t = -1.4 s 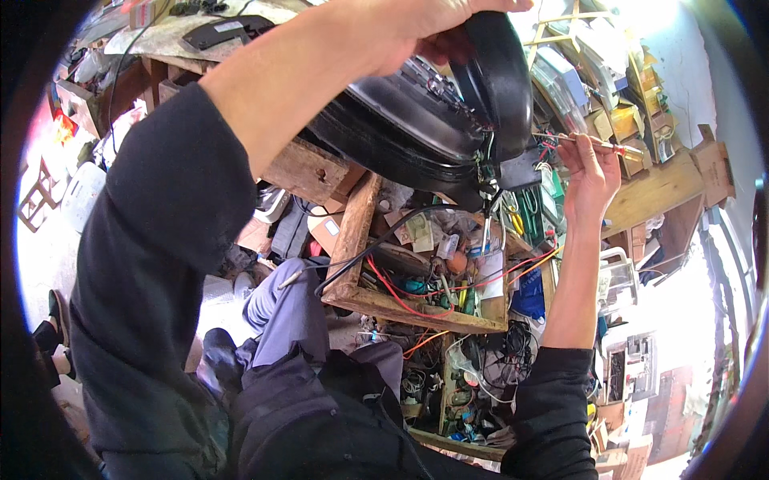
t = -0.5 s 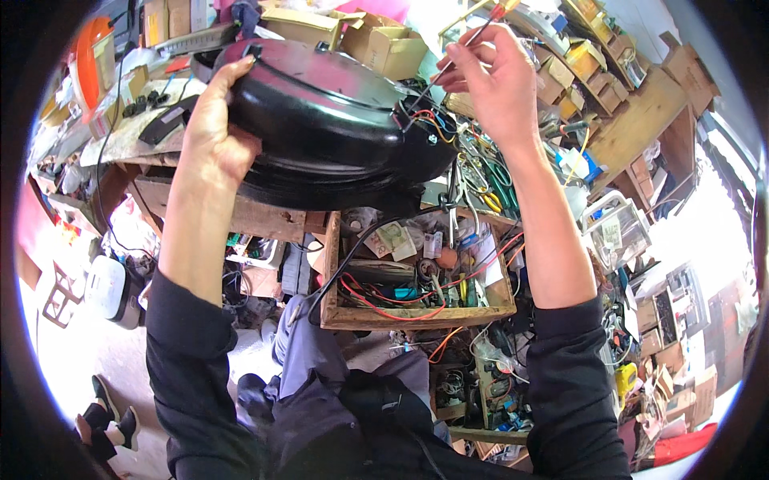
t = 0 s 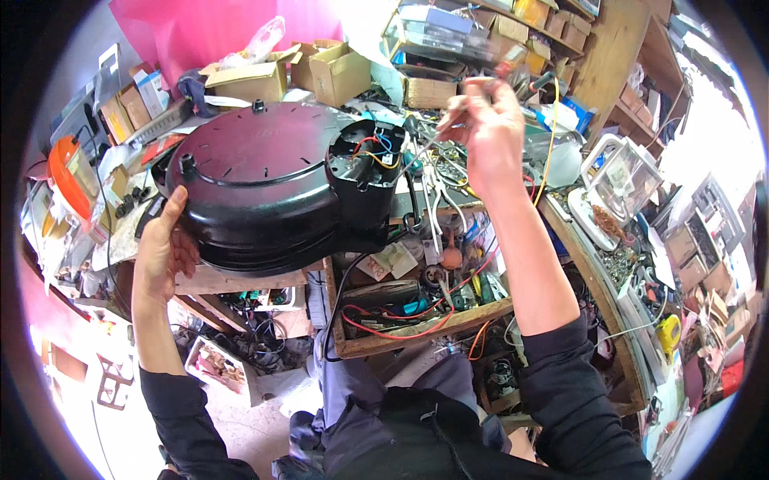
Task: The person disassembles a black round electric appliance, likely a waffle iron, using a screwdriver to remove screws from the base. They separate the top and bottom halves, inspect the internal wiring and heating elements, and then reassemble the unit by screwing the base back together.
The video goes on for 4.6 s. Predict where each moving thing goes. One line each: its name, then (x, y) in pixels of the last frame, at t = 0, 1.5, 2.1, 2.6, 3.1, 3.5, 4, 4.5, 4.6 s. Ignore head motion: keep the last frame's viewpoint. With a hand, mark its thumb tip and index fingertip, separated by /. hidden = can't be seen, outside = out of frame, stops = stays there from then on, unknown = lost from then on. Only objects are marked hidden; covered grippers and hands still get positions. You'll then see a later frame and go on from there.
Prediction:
black round electric griddle: (279, 182) (273, 198) (271, 219) (265, 228) (270, 221) (270, 217) (266, 211) (278, 210) (279, 213)
screwdriver with amber and red handle: (487, 86) (446, 192) (406, 92) (445, 66) (481, 22) (470, 117) (421, 331) (496, 307) (615, 169)
left hand: (174, 186)/(190, 227) (178, 264)/(178, 258) (311, 319)/(267, 314) (283, 340)/(248, 320) (283, 332)/(237, 306) (243, 308)/(213, 285) (204, 273)/(193, 263) (223, 300)/(203, 281) (229, 307)/(211, 288)
right hand: (477, 85)/(471, 83) (427, 154)/(427, 169) (386, 134)/(409, 130) (432, 66)/(434, 108) (469, 3)/(442, 33) (468, 100)/(435, 143) (390, 331)/(393, 311) (446, 285)/(442, 269) (585, 163)/(536, 151)

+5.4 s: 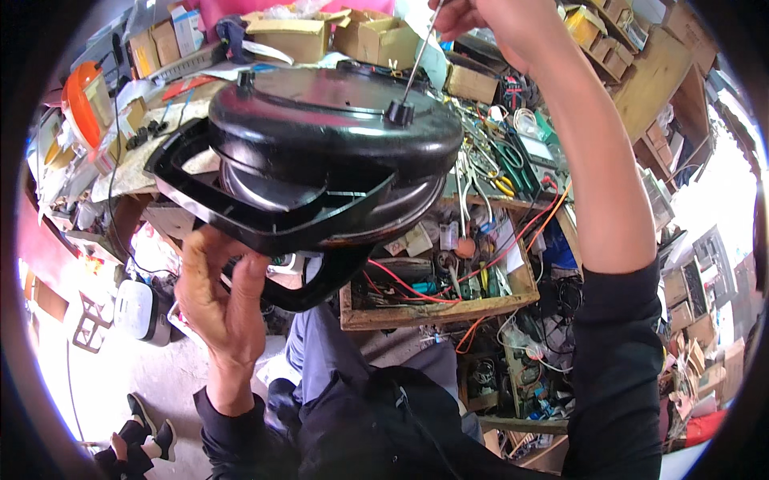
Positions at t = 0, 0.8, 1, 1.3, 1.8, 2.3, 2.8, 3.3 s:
black round electric griddle: (324, 162) (334, 186) (335, 178) (328, 171) (325, 165) (320, 165) (325, 169) (330, 166)
screwdriver with amber and red handle: (425, 41) (402, 90) (405, 80) (410, 65) (583, 145) (555, 183) (570, 144) (578, 161)
left hand: (249, 249)/(229, 227) (233, 245)/(228, 213) (253, 230)/(225, 196) (217, 224)/(215, 197) (214, 197)/(236, 189) (217, 198)/(236, 195) (216, 209)/(233, 194) (201, 213)/(227, 198)
right hand: outside (391, 1)/(398, 33) outside/(402, 23) outside (548, 141)/(519, 138) (516, 176)/(493, 165) (540, 133)/(513, 134) (573, 156)/(539, 151)

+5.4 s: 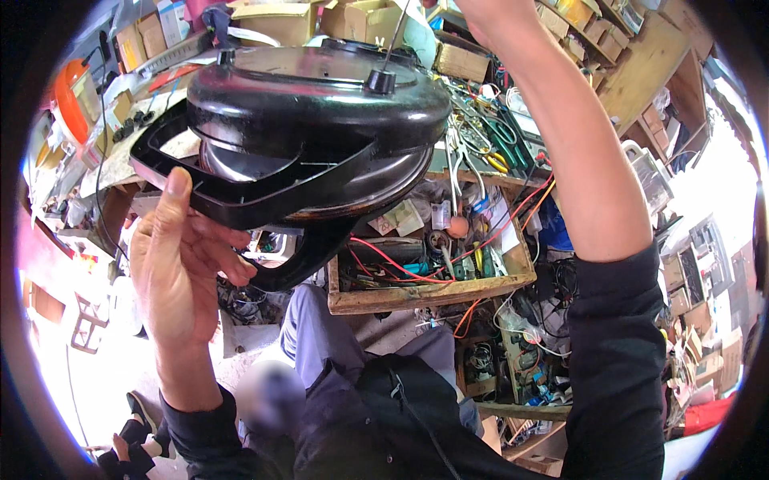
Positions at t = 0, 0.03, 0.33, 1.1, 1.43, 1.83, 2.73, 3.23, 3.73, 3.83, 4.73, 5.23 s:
screwdriver with amber and red handle: (398, 29) (400, 26) (411, 13) hidden hidden hidden (419, 10) (422, 2) outside outside (416, 16) (407, 14)
left hand: (162, 175)/(215, 214) (163, 176)/(215, 214) (166, 175)/(215, 211) (154, 176)/(209, 200) (154, 186)/(193, 170) (161, 187)/(209, 194) (292, 280)/(274, 243) (278, 267)/(277, 247) (290, 251)/(297, 228) (288, 249)/(293, 216) (279, 266)/(190, 204) (284, 270)/(195, 203)
right hand: outside outside outside outside outside outside/(384, 4) (404, 32)/(409, 27) (400, 36)/(404, 35) (426, 29)/(431, 26) (415, 30)/(421, 27) (400, 40)/(403, 39) (392, 46)/(398, 43)

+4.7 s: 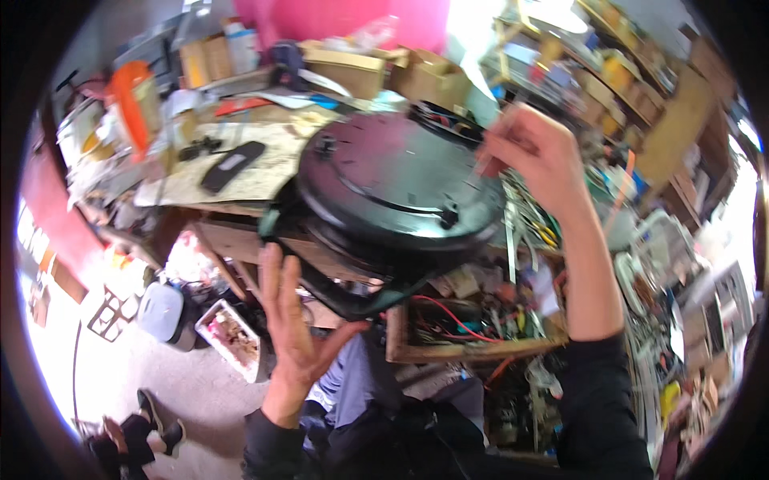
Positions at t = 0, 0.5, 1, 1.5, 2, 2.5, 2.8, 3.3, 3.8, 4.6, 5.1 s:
screwdriver with amber and red handle: (511, 122) (503, 119) (497, 115) (560, 89) (525, 184) hidden hidden hidden hidden hidden hidden
left hand: (363, 319)/(294, 258) (367, 323)/(298, 257) (267, 265)/(245, 227) (251, 170)/(255, 169) (251, 165)/(253, 164) (241, 171)/(244, 156) (272, 148)/(271, 146) (254, 202)/(252, 195) (268, 197)/(270, 197) (394, 200)/(408, 146) (388, 205)/(405, 159)
right hand: (496, 143)/(497, 142) (489, 147)/(494, 146) (476, 156)/(478, 156) (561, 120)/(553, 117) (533, 202)/(531, 191) (504, 190)/(501, 186) (516, 182)/(528, 178) (508, 165)/(514, 164) (554, 133)/(548, 132) (587, 12)/(568, 12) (591, 11)/(570, 13)

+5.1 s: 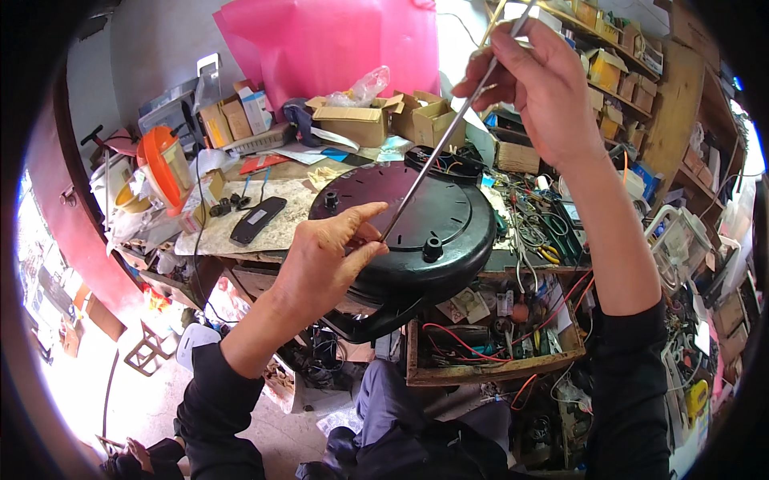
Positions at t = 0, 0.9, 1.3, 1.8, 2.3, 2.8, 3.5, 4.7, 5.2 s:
long screwdriver with dark handle: (473, 96) (473, 90) (455, 94) (453, 98) (453, 106) (455, 108) (444, 101) (528, 184) hidden
left hand: (372, 248)/(381, 208) (434, 228)/(432, 223) (434, 230)/(428, 223) (434, 232)/(428, 224) (432, 233)/(428, 224) (435, 231)/(430, 225) (431, 230)/(429, 227) (281, 250)/(294, 256) (308, 262)/(318, 264)
right hand: (500, 35)/(484, 45) (472, 44)/(473, 56) (447, 59)/(449, 73) (445, 66)/(443, 75) (444, 78)/(442, 81) (442, 80)/(441, 85) (425, 91)/(431, 95) (530, 191)/(529, 187) (520, 208)/(526, 206)

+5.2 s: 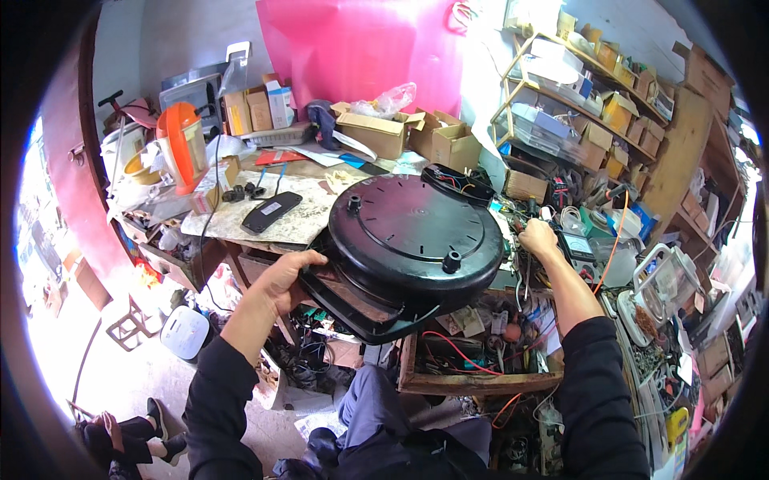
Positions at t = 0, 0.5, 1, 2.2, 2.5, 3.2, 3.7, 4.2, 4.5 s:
black round electric griddle: (408, 250) (423, 277) (429, 291) (413, 288) (413, 290) (407, 292) stops
screwdriver with amber and red handle: (532, 222) (550, 197) (556, 197) (528, 213) (522, 243) (440, 402) (449, 410) (469, 420) (473, 413)
left hand: (324, 258)/(333, 261) (370, 364)/(362, 334) (407, 408)/(371, 370) (432, 381)/(369, 335) (422, 372)/(375, 335) (366, 329)/(367, 323) (360, 322)/(366, 320) (362, 315)/(363, 313) (362, 297)/(365, 295)
right hand: (524, 235)/(530, 234) (548, 197)/(549, 200) (567, 183)/(549, 182) (551, 193)/(531, 174) (513, 289)/(512, 268) (452, 397)/(456, 395) (449, 393)/(454, 389) (457, 392)/(457, 385) (460, 378)/(468, 366)

